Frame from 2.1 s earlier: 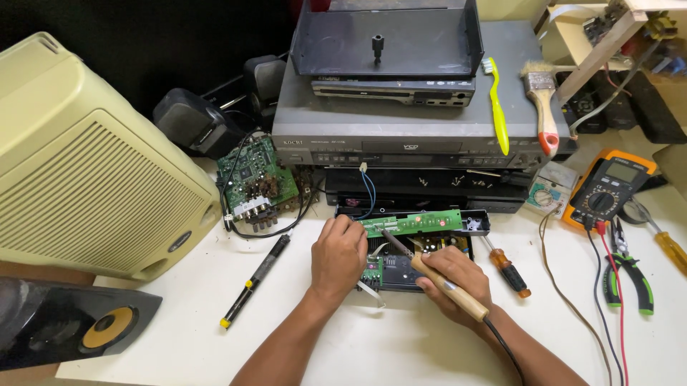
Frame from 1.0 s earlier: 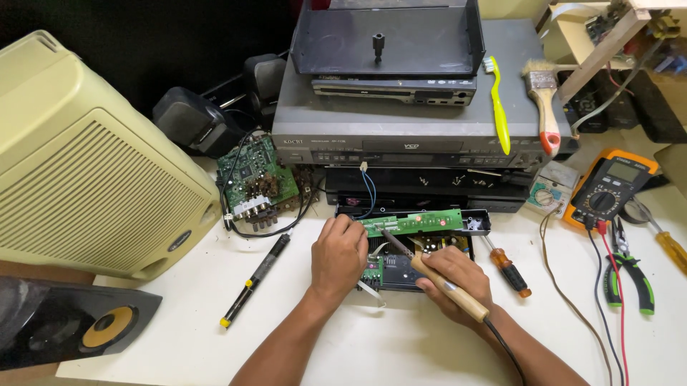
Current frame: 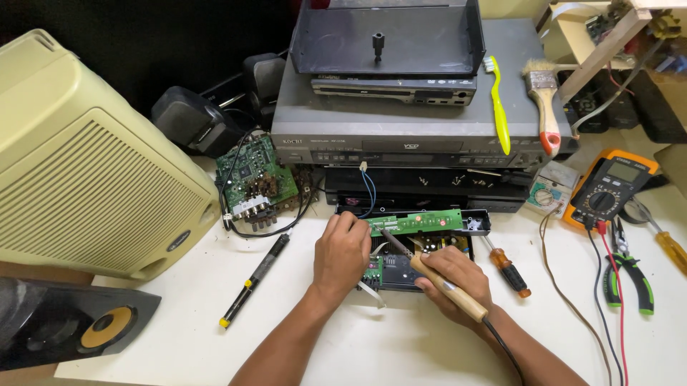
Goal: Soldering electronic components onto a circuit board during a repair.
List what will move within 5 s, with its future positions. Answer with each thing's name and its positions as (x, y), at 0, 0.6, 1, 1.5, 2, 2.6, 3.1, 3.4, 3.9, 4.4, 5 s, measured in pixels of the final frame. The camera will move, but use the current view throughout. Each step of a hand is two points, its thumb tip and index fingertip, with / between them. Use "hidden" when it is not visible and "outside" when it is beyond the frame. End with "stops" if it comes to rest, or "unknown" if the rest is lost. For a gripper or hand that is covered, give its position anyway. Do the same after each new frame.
small yellow-green solder wire spool: hidden hidden (388, 278) (388, 274) (351, 241) hidden hidden hidden hidden hidden (379, 268)
left hand: (366, 229)/(365, 233) (380, 241)/(381, 241) (413, 272)/(414, 273) (411, 270)/(407, 274) (363, 228)/(363, 232) (364, 228)/(361, 230) (365, 229)/(362, 231) (365, 229)/(362, 231) (366, 229)/(363, 231) (369, 228)/(366, 231) (400, 262)/(401, 264)
right hand: (419, 283)/(424, 259) (427, 287)/(431, 262) (420, 287)/(417, 278) (422, 285)/(420, 275) (427, 289)/(431, 262) (421, 282)/(425, 261) (422, 281)/(426, 260) (421, 283)/(425, 260) (422, 282)/(425, 259) (422, 282)/(425, 261) (421, 284)/(424, 272)

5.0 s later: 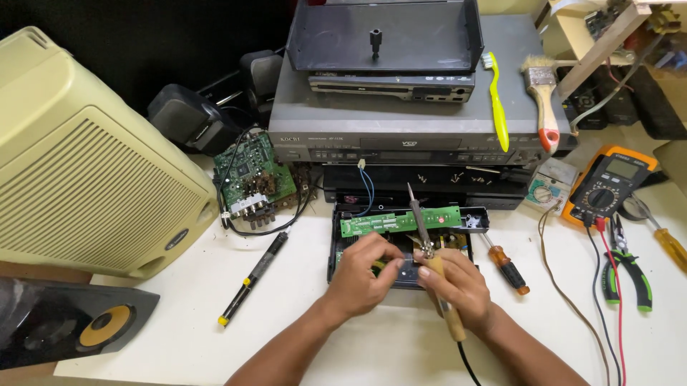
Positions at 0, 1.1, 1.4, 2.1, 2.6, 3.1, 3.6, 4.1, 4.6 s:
wooden-handled soldering iron: (435, 263) (446, 262) (434, 277) (427, 274) (426, 274) (426, 274) (427, 270) (427, 269) (438, 274)
small yellow-green solder wire spool: (378, 266) (355, 246) (351, 241) hidden hidden hidden (387, 274) (386, 271) (351, 242)
left hand: (399, 260)/(400, 261) (371, 236)/(370, 243) (361, 228)/(359, 233) (362, 227)/(361, 231) (364, 227)/(363, 230) (368, 226)/(365, 230) (415, 269)/(414, 267) (414, 269)/(410, 273) (364, 230)/(364, 233)
right hand: (420, 281)/(422, 270) (432, 276)/(436, 262) (427, 283)/(431, 263) (418, 282)/(422, 263) (416, 281)/(422, 262) (416, 281)/(421, 262) (420, 285)/(417, 275) (420, 284)/(416, 274) (428, 280)/(432, 260)

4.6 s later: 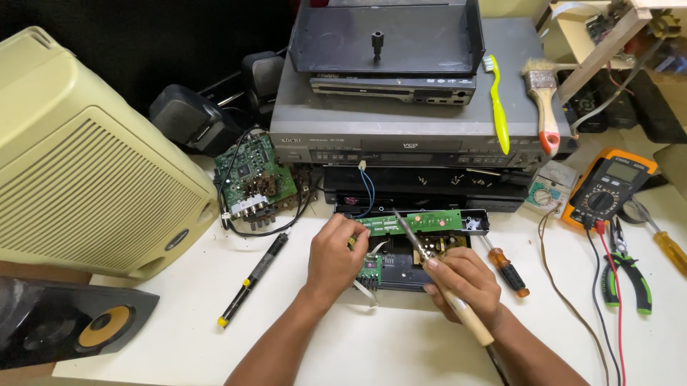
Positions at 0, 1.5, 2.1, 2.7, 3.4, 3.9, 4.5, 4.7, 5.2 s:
small yellow-green solder wire spool: (352, 243) hidden hidden hidden (390, 276) (387, 272) (352, 241) (356, 242) hidden
left hand: (365, 232)/(365, 234) (367, 229)/(365, 233) (370, 228)/(367, 231) (370, 228)/(368, 231) (421, 277)/(416, 274) (417, 269)/(413, 273) (362, 229)/(362, 231) stops
right hand: (429, 282)/(433, 262) (420, 280)/(424, 260) (419, 279)/(423, 259) (424, 281)/(429, 261) (423, 290)/(417, 280) (423, 282)/(422, 271) (433, 280)/(436, 259) (426, 279)/(432, 262) (422, 277)/(425, 258)

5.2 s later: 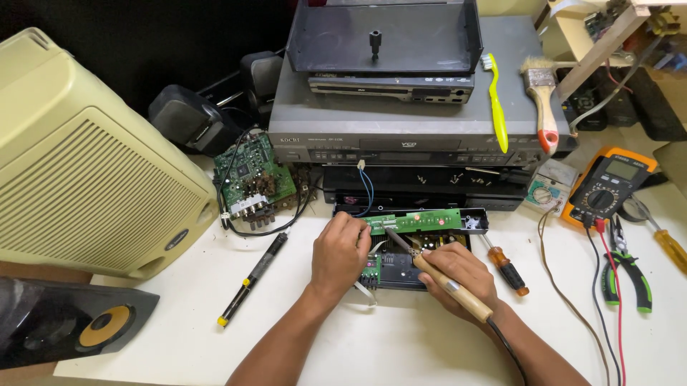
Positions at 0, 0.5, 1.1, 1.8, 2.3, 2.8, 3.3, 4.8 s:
small yellow-green solder wire spool: hidden hidden hidden (376, 266) (387, 274) (370, 261) (355, 243) hidden
left hand: (366, 227)/(366, 228) (365, 227)/(365, 228) (370, 228)/(369, 229) (404, 261)/(402, 264) (420, 275)/(413, 275) (397, 256)/(394, 261) (364, 229)/(365, 231) (369, 227)/(368, 229)
right hand: (422, 276)/(425, 257) (422, 276)/(425, 257) (422, 276)/(425, 257) (425, 278)/(422, 267) (425, 292)/(419, 278) (434, 273)/(436, 265) (425, 279)/(428, 261) (419, 276)/(422, 254)

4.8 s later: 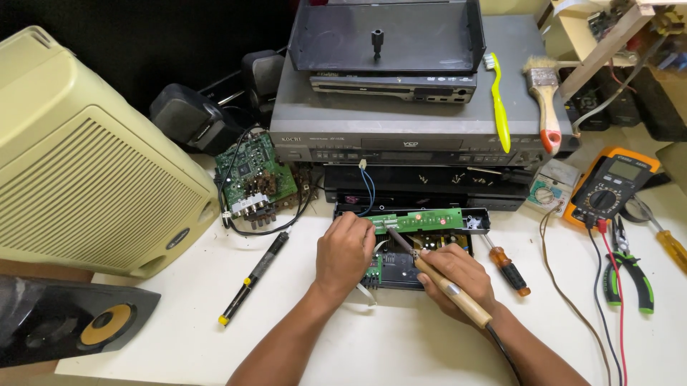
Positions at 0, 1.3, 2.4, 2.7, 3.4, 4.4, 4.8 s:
small yellow-green solder wire spool: hidden (386, 276) (345, 240) (348, 243) (350, 243) (355, 246) (358, 247)
left hand: (371, 227)/(370, 229) (419, 277)/(415, 273) (358, 231)/(360, 233) (359, 231)/(359, 234) (362, 232)/(360, 234) (365, 232)/(364, 232) (371, 236)/(375, 238)
right hand: (421, 276)/(424, 254) (422, 287)/(421, 279) (430, 283)/(430, 263) (420, 283)/(422, 264) (418, 282)/(419, 263) (418, 282)/(419, 261) (425, 278)/(426, 262)

